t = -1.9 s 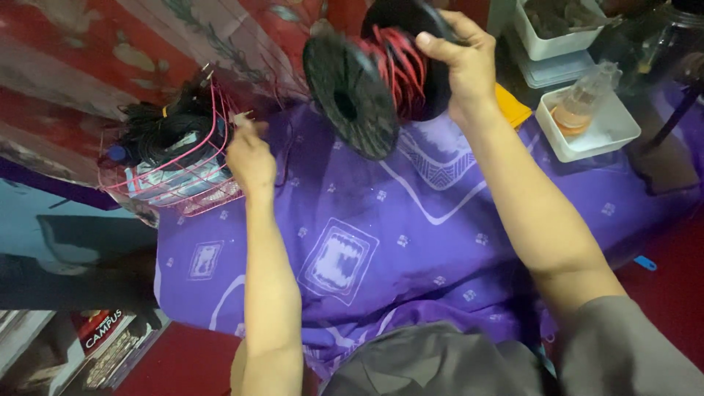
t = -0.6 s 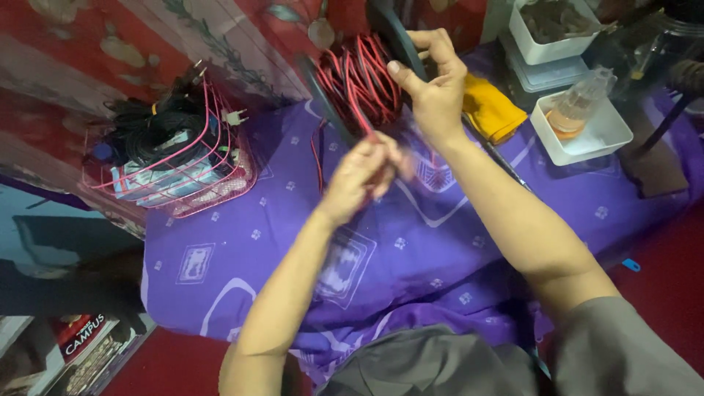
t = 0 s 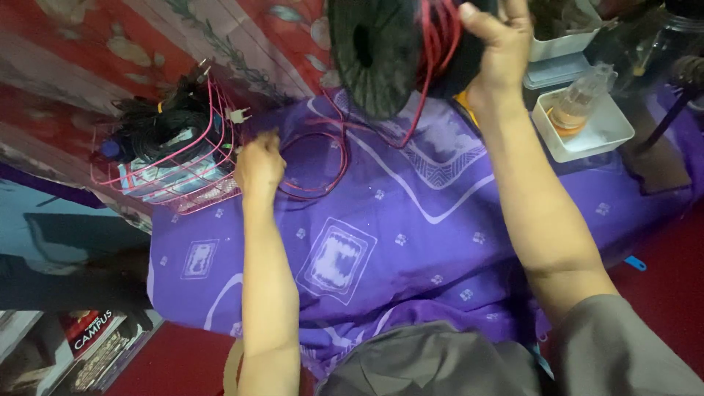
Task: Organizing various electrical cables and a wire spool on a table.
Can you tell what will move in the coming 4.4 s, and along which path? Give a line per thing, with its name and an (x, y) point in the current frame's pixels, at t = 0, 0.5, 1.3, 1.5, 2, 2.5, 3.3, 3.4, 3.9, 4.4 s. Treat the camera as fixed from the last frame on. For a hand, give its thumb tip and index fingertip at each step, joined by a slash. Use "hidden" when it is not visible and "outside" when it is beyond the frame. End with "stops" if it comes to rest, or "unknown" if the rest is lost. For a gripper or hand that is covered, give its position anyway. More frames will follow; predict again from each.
black wire spool: (418, 38) (388, 46) (365, 70) (373, 65) (397, 48) (405, 56) (364, 66) (366, 61) (388, 68) (419, 42)
loose red and black cable: (315, 163) (320, 159) (330, 151) (334, 174) (355, 195) (323, 138) (314, 153) (320, 144) (316, 148) (324, 151)
left hand: (270, 131)/(269, 131) (376, 162)/(357, 124) (247, 116)/(269, 126) (270, 116)/(279, 118) (323, 155)/(333, 156) (260, 116)/(264, 114) (423, 169)/(418, 143) (411, 166)/(418, 165) (242, 113)/(260, 115) (275, 169)/(278, 165)
right hand: (464, 14)/outside (437, 31)/outside (399, 55)/(411, 29) (416, 45)/(431, 14) (430, 33)/(448, 12) (447, 31)/outside (415, 57)/(436, 30) (414, 53)/(434, 28) (444, 30)/outside (455, 24)/outside

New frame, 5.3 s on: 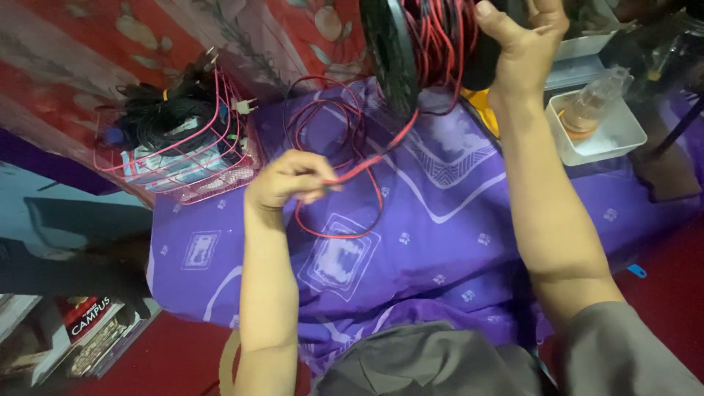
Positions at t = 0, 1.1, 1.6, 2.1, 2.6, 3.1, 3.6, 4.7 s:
black wire spool: (438, 42) (393, 56) (382, 70) (434, 41) (430, 70) (419, 62) (409, 54) (428, 44)
loose red and black cable: (332, 154) (344, 151) (326, 146) (331, 147) (327, 144) (336, 145) (334, 162) (328, 174)
left hand: (318, 182)/(329, 182) (431, 164)/(423, 123) (258, 111)/(281, 120) (303, 152)/(311, 159) (246, 112)/(222, 82) (325, 127)/(288, 78) (433, 194)/(441, 150) (313, 137)/(337, 130)
right hand: (481, 11)/outside (427, 49)/(452, 26) (420, 55)/(436, 34) (467, 21)/outside (456, 40)/(470, 8) (478, 29)/outside (450, 40)/(478, 12) (452, 37)/(468, 12)

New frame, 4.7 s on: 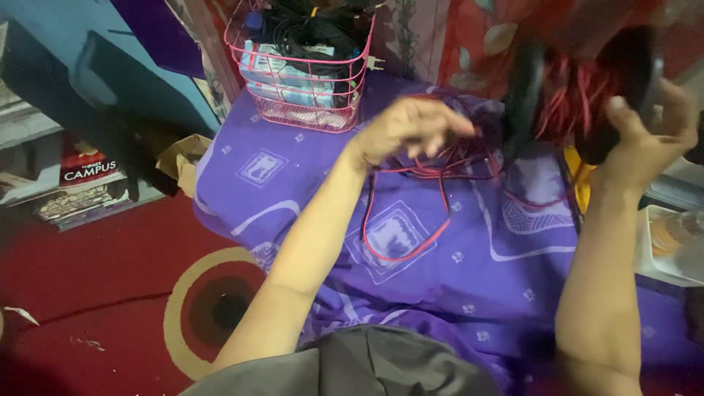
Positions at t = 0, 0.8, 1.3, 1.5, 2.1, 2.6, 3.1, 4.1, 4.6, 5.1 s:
black wire spool: (581, 97) (568, 102) (548, 92) (548, 105) (575, 93) (562, 109) (552, 99) (591, 94) (558, 111) (596, 93)
loose red and black cable: (429, 165) (427, 168) (459, 148) (452, 161) (446, 146) (424, 149) (424, 189) (422, 156) (425, 150) (434, 151)
left hand: (440, 125)/(460, 130) (433, 138)/(437, 86) (488, 172)/(513, 185) (419, 97)/(434, 120) (465, 196)/(470, 199) (371, 69)/(376, 69) (460, 163)/(460, 101) (431, 131)/(429, 132) (362, 69)/(374, 64) (442, 163)/(442, 166)
right hand: (609, 102)/(642, 87) (631, 108)/(666, 82) (589, 102)/(623, 87) (589, 109)/(624, 87) (621, 100)/(659, 85) (605, 110)/(643, 83) (630, 108)/(670, 78) (647, 103)/(695, 83) (604, 110)/(636, 89) (641, 102)/(687, 88)

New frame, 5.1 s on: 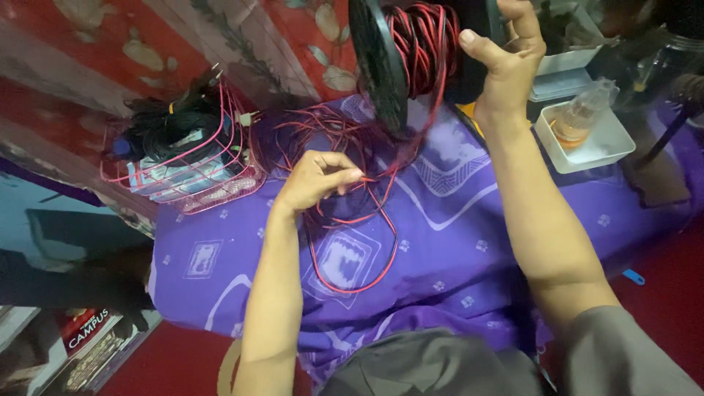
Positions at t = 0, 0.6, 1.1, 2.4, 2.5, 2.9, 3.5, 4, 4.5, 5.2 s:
black wire spool: (424, 49) (428, 57) (389, 76) (447, 38) (431, 47) (398, 67) (399, 67) (379, 96) (400, 79) (428, 75)
loose red and black cable: (336, 160) (338, 163) (322, 163) (340, 156) (329, 166) (324, 160) (312, 165) (328, 171) (330, 173) (325, 168)
left hand: (348, 166)/(351, 168) (239, 120)/(250, 115) (428, 168)/(402, 119) (322, 148)/(302, 114) (368, 149)/(348, 120) (406, 147)/(375, 136) (411, 154)/(346, 109) (279, 115)/(283, 102) (322, 151)/(330, 147) (229, 127)/(240, 118)
right hand: (462, 39)/(487, 11) (456, 43)/(475, 17) (416, 67)/(433, 44) (474, 31)/(502, 6) (460, 41)/(488, 11) (424, 61)/(448, 35) (422, 61)/(447, 38) (417, 86)/(422, 50) (445, 63)/(459, 23) (461, 50)/(473, 17)

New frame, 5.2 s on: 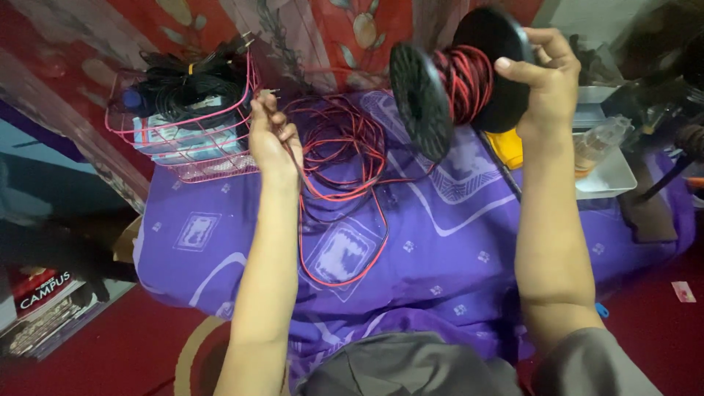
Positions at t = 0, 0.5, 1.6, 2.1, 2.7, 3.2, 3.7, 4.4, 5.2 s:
black wire spool: (462, 86) (473, 57) (439, 82) (447, 79) (445, 105) (490, 106) (482, 122) (467, 113) (451, 107)
loose red and black cable: (341, 160) (337, 164) (348, 163) (357, 169) (367, 173) (349, 153) (349, 153) (349, 153) (363, 163)
left hand: (251, 101)/(263, 94) (380, 160)/(386, 141) (300, 99)/(312, 96) (329, 136)/(344, 129) (353, 113)/(348, 96) (560, 137)/(572, 94) (576, 154)/(598, 107) (429, 97)/(419, 61) (346, 69)/(360, 76)
right hand: (499, 69)/(518, 39) (512, 57)/(540, 32) (480, 74)/(502, 42) (477, 71)/(500, 43) (475, 99)/(499, 69) (535, 140)/(570, 100) (556, 167)/(575, 130) (502, 117)/(530, 86) (489, 99)/(502, 76)

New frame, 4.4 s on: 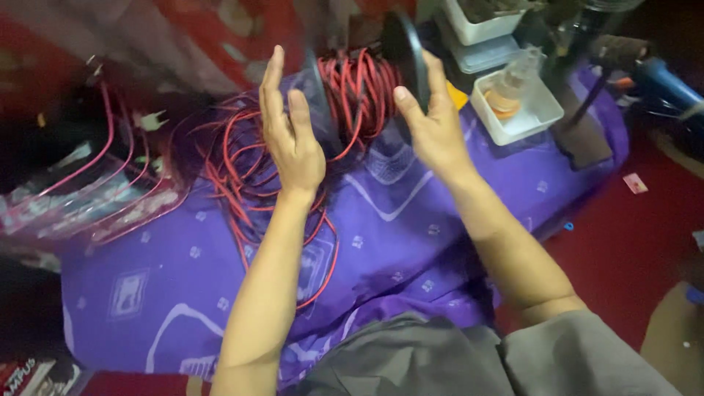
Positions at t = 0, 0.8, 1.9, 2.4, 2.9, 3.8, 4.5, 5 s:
black wire spool: (361, 93) (344, 91) (369, 59) (389, 48) (376, 58) (382, 50) (381, 55) (408, 36)
loose red and black cable: (255, 176) (277, 174) (254, 171) (274, 185) (274, 177) (256, 171) (275, 179) (263, 192)
left hand: (303, 95)/(283, 55) (214, 81)/(235, 83) (360, 128)/(352, 141) (248, 114)/(254, 109) (189, 90)/(203, 88) (311, 151)/(317, 141) (200, 100)/(137, 86) (313, 124)/(253, 73)
right hand: (397, 89)/(414, 48) (378, 73)/(384, 44) (401, 65)/(420, 37) (438, 54)/(457, 25) (419, 55)/(431, 36) (429, 50)/(439, 30) (427, 53)/(439, 31) (450, 54)/(471, 32)

